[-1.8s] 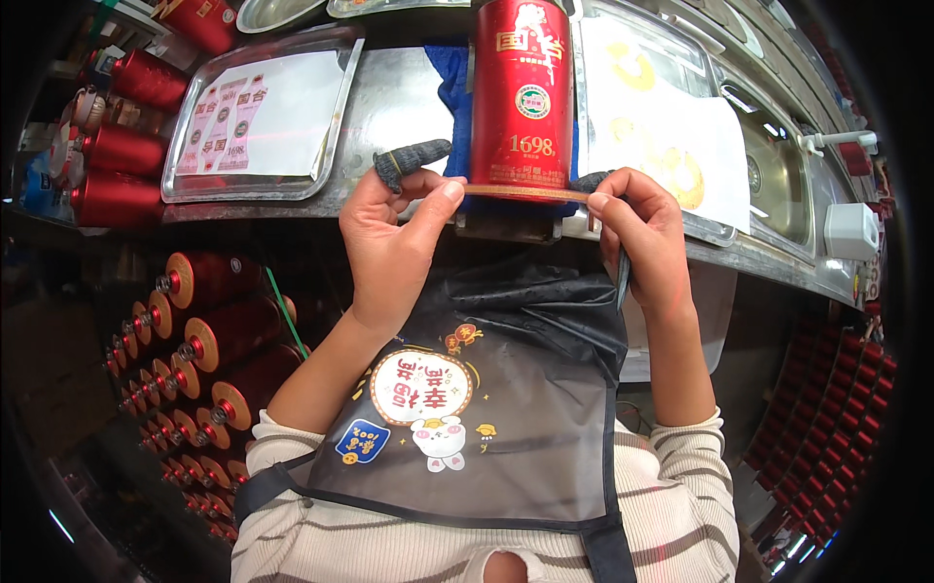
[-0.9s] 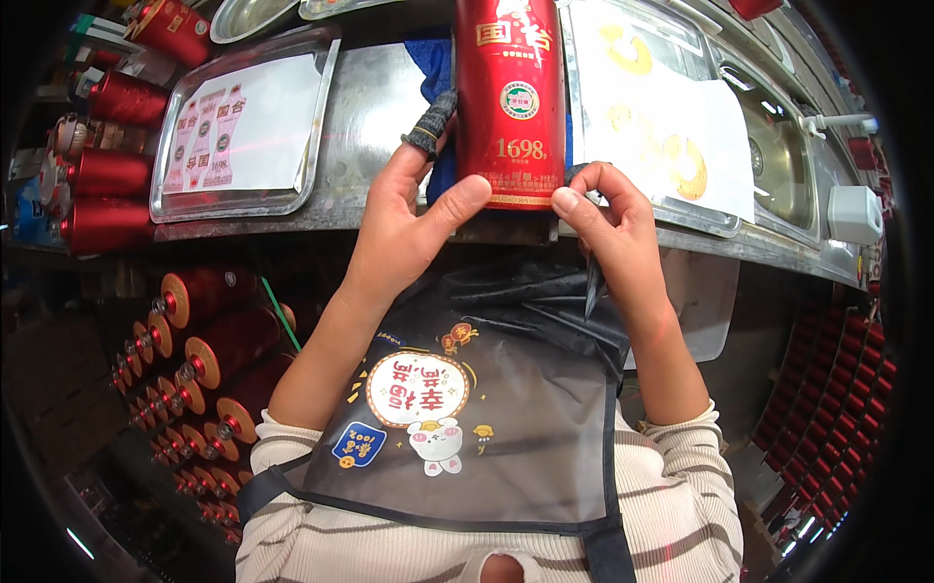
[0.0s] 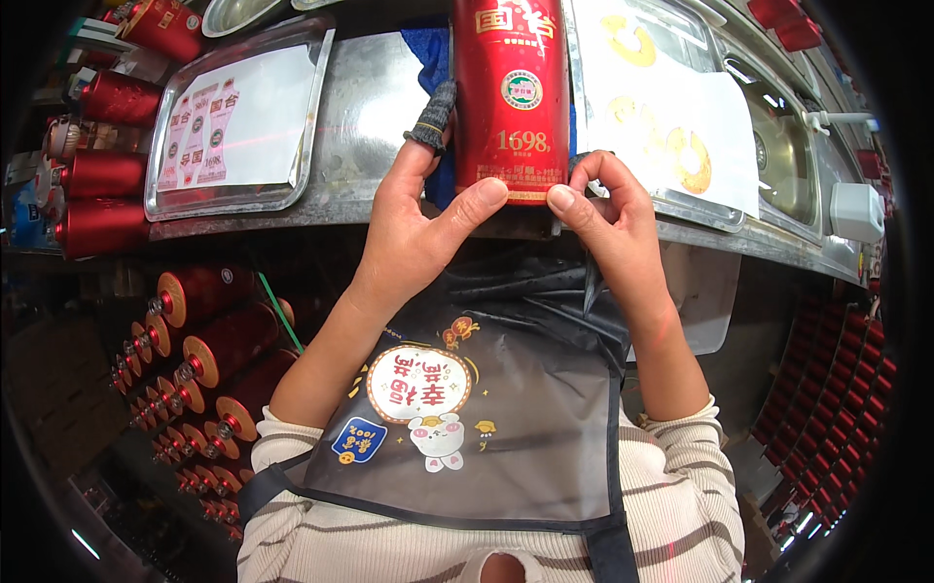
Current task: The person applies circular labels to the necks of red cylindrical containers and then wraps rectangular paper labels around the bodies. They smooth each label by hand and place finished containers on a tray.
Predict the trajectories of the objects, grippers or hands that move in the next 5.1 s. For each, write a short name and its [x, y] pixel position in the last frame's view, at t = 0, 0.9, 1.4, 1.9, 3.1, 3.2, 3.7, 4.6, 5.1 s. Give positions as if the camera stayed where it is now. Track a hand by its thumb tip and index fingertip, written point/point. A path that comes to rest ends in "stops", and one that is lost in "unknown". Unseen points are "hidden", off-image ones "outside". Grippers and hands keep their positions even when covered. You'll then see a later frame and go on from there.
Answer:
red bottle with printed gold label: [511, 90] [510, 89] [527, 84] [537, 81] [506, 84] stops
thin gold strip label: [525, 195] [526, 198] [530, 186] [552, 181] [522, 192] [524, 190] [527, 191] [543, 195] [519, 194]
dark blue scraper card: [591, 284] [586, 283] [607, 279] [613, 276] [640, 285] [640, 285] [629, 273] [633, 275] [624, 282]
left hand: [505, 184]/[464, 106] [512, 196]/[475, 122] [533, 255]/[510, 212] [504, 237]/[477, 202] [486, 240]/[465, 196] [483, 240]/[464, 204] [527, 225]/[516, 209] [500, 234]/[502, 196] [497, 214]/[472, 156]
right hand: [547, 191]/[577, 195] [543, 192]/[579, 198] [574, 187]/[599, 192] [585, 184]/[604, 189] [588, 197]/[604, 206] [588, 193]/[603, 202] [581, 191]/[592, 198] [586, 187]/[593, 198] [577, 192]/[582, 199]

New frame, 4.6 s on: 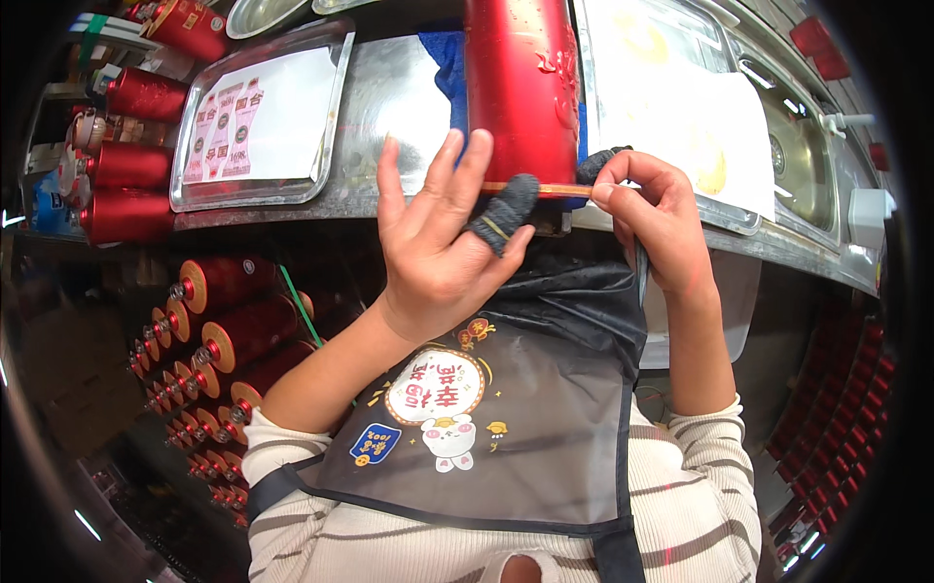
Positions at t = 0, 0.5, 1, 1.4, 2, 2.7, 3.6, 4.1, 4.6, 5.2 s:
red bottle with printed gold label: [522, 85] [521, 87] [518, 86] [514, 80] [522, 89] [513, 94] [505, 87] [503, 76] [501, 49] [552, 83]
thin gold strip label: [552, 191] [529, 189] [552, 189] [533, 187] [554, 190] [518, 195] [542, 194] [507, 191] [526, 185] [547, 179]
dark blue scraper card: [642, 273] [632, 279] [632, 276] [621, 276] [632, 275] [568, 310] [538, 292] [571, 281] hidden hidden
left hand: [510, 229]/[511, 191] [508, 209]/[483, 152] [507, 222]/[505, 194] [531, 198]/[510, 123] [505, 223]/[513, 189] [484, 227]/[467, 182] [482, 231]/[481, 191] [514, 221]/[526, 191] [545, 182]/[538, 138] outside
right hand: [595, 183]/[602, 194] [586, 187]/[591, 195] [589, 186]/[591, 193] [578, 190]/[582, 195] [589, 193]/[592, 200] [552, 204]/[578, 172] [520, 191]/[568, 144] [574, 199]/[573, 152] [570, 245]/[565, 209] [568, 205]/[629, 111]

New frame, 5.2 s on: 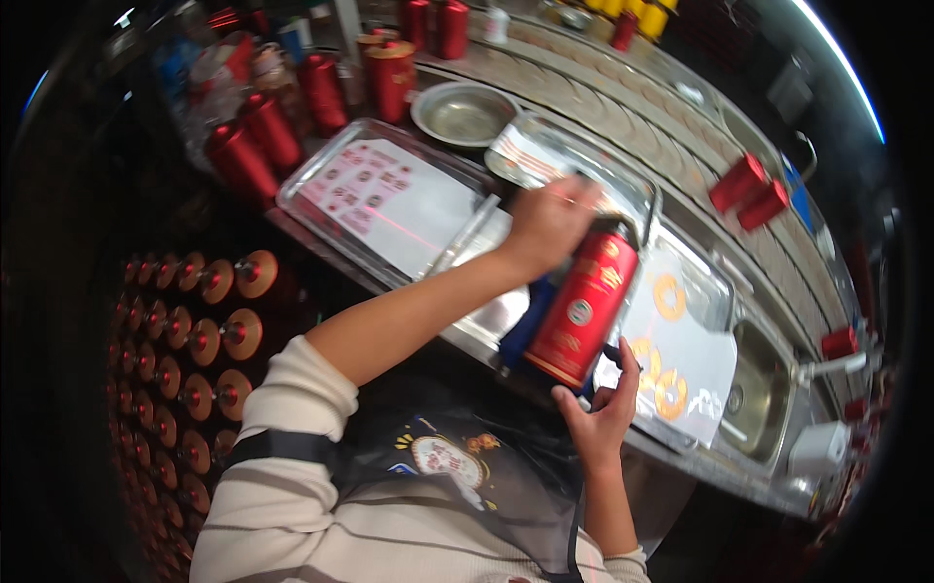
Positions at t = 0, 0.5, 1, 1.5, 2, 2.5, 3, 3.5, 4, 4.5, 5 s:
red bottle with printed gold label: [584, 306] [563, 313] [262, 136] [267, 161] [273, 116] [310, 108] stops
thin gold strip label: [553, 369] [543, 413] hidden hidden hidden hidden hidden hidden hidden hidden hidden
plain red bottle: [324, 92] [324, 92] [324, 92] [305, 114] [302, 21] [497, 108] [484, 238] [477, 260] [484, 246] [470, 248] [484, 257]
gold ring label: [668, 297] [668, 297] [668, 297] [668, 297] [668, 297] [668, 297] [668, 297] [668, 297] [668, 297] [646, 284] [659, 275]
dark blue scraper card: hidden hidden hidden hidden hidden [577, 88] [546, 267] [634, 341] [671, 375] [672, 334] [674, 321]
left hand: [596, 193]/[579, 211] [576, 209]/[569, 209] [259, 108]/[231, 115] [251, 133]/[225, 143] [269, 72]/[254, 77] [311, 68]/[300, 66] [449, 195]/[448, 119] [468, 299]/[472, 198] [478, 293]/[457, 201] [463, 306]/[445, 222] [488, 318]/[453, 233]
right hand: [557, 390]/[623, 342] [537, 409]/[605, 312] [322, 89]/[308, 64] [282, 89]/[293, 77] outside [524, 6]/[540, 18] [499, 191]/[520, 192] [488, 245]/[484, 223] [664, 325]/[675, 325] [654, 297]/[679, 291] [662, 288]/[672, 292]

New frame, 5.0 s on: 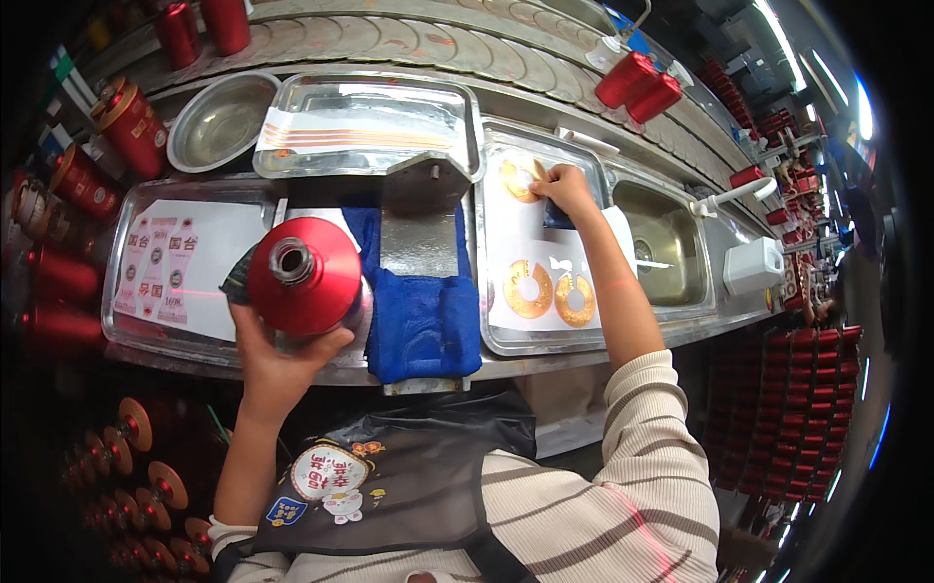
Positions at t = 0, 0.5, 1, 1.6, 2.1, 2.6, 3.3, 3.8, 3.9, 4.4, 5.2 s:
plain red bottle: [309, 278] [318, 267] [303, 300] [333, 269] [341, 283] [347, 275] [339, 279] stops
gold ring label: [522, 178] [544, 193] [402, 386] [342, 251] [338, 290] [335, 283] stops
dark blue scraper card: [558, 216] [579, 245] [487, 474] [452, 302] [422, 372] [417, 374] [413, 367] [412, 366] [414, 362] [410, 371] [409, 343]
left hand: [351, 341]/[268, 261] [367, 324]/[283, 219] [323, 377]/[364, 360] [282, 270]/[237, 232] [330, 314]/[287, 241] [313, 303]/[292, 241] [315, 308]/[285, 239] [315, 308]/[283, 241] unknown
right hand: [531, 188]/[544, 187] [552, 185]/[550, 182] [433, 403]/[416, 336] [388, 220]/[389, 151] [368, 299]/[395, 173] [365, 289]/[396, 175] [369, 289]/[378, 188] [373, 274]/[381, 176] [370, 279]/[382, 178] [358, 296]/[379, 179] [355, 288]/[382, 176]

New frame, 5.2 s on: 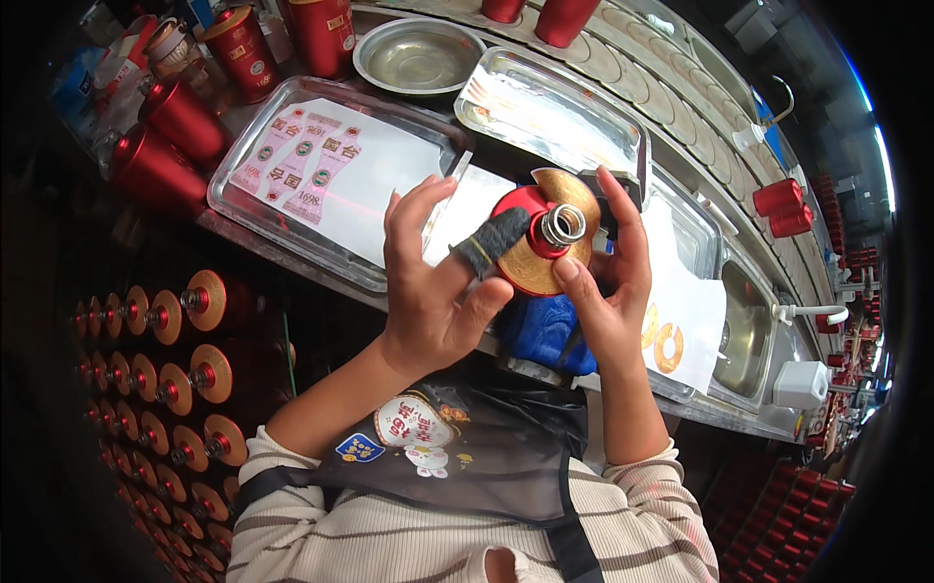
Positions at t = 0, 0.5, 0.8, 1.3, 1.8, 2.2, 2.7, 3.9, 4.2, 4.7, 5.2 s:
plain red bottle: [534, 243] [514, 229] [507, 246] [504, 232] [511, 231] [525, 232] [519, 238] [532, 233] [535, 231] [532, 231] [548, 223]
gold ring label: [552, 242] [533, 221] [516, 222] [512, 238] [512, 228] [523, 227] [523, 230] [536, 232] [536, 230] [544, 229] [556, 213]
dark blue scraper card: [573, 322] [572, 309] [564, 312] [567, 317] [568, 316] [571, 315] [556, 334] [616, 242] [617, 239] [583, 289] [585, 267]
left hand: [512, 294]/[500, 238] [545, 303]/[525, 290] [537, 305]/[505, 244] [532, 292]/[486, 170] [512, 300]/[488, 176] [522, 240]/[516, 152] [526, 250]/[527, 180] [533, 250]/[536, 182] [536, 250]/[535, 184] [537, 290]/[533, 191] [559, 263]/[532, 187]
right hand: [558, 256]/[603, 174] [571, 237]/[584, 167] [544, 227]/[554, 159] [545, 238]/[573, 155] [549, 237]/[577, 157] [568, 224]/[585, 169] [538, 256]/[560, 199] [604, 227]/[617, 209] [607, 216]/[625, 207] [569, 294]/[572, 277] [566, 273]/[575, 257]

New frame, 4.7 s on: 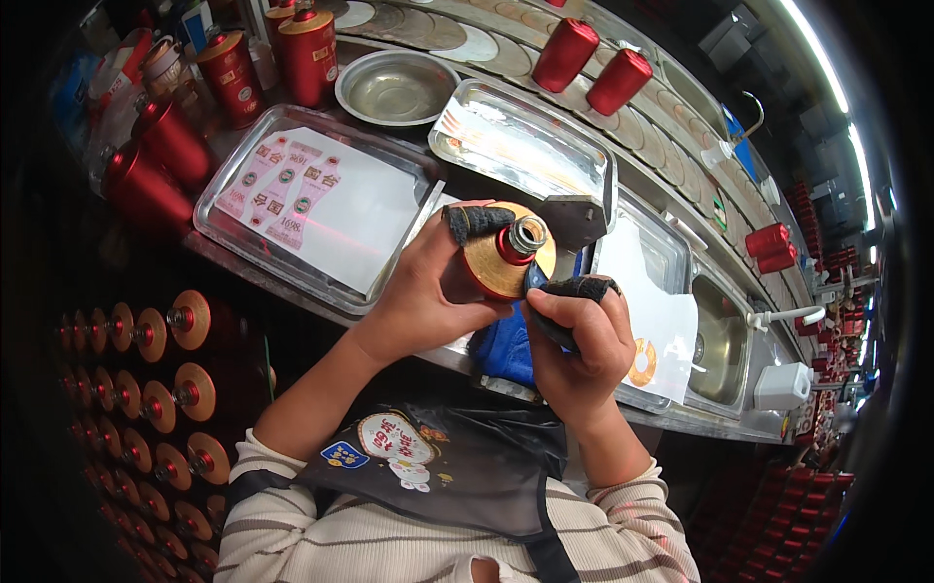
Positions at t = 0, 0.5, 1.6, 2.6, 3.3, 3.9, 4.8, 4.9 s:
plain red bottle: [499, 255] [514, 247] [514, 248] [510, 242] [492, 247] [489, 264] [542, 308] [543, 303]
gold ring label: [511, 252] [522, 237] [525, 241] [517, 229] [497, 242] [493, 262] hidden hidden
dark blue scraper card: [549, 306] [549, 286] [548, 279] [517, 301] [567, 268] [572, 174] hidden hidden
left hand: [506, 311]/[499, 218] [527, 285]/[499, 214] [532, 313]/[476, 206] [527, 289]/[488, 206] [510, 292]/[474, 201] [488, 329]/[476, 211] [588, 287]/[526, 236] [588, 286]/[525, 234]
right hand: [536, 312]/[537, 295] [532, 292]/[539, 277] [533, 289]/[546, 272] [496, 308]/[502, 292] [551, 254]/[566, 242] [545, 171]/[559, 161] [551, 354]/[573, 302] [551, 351]/[572, 301]

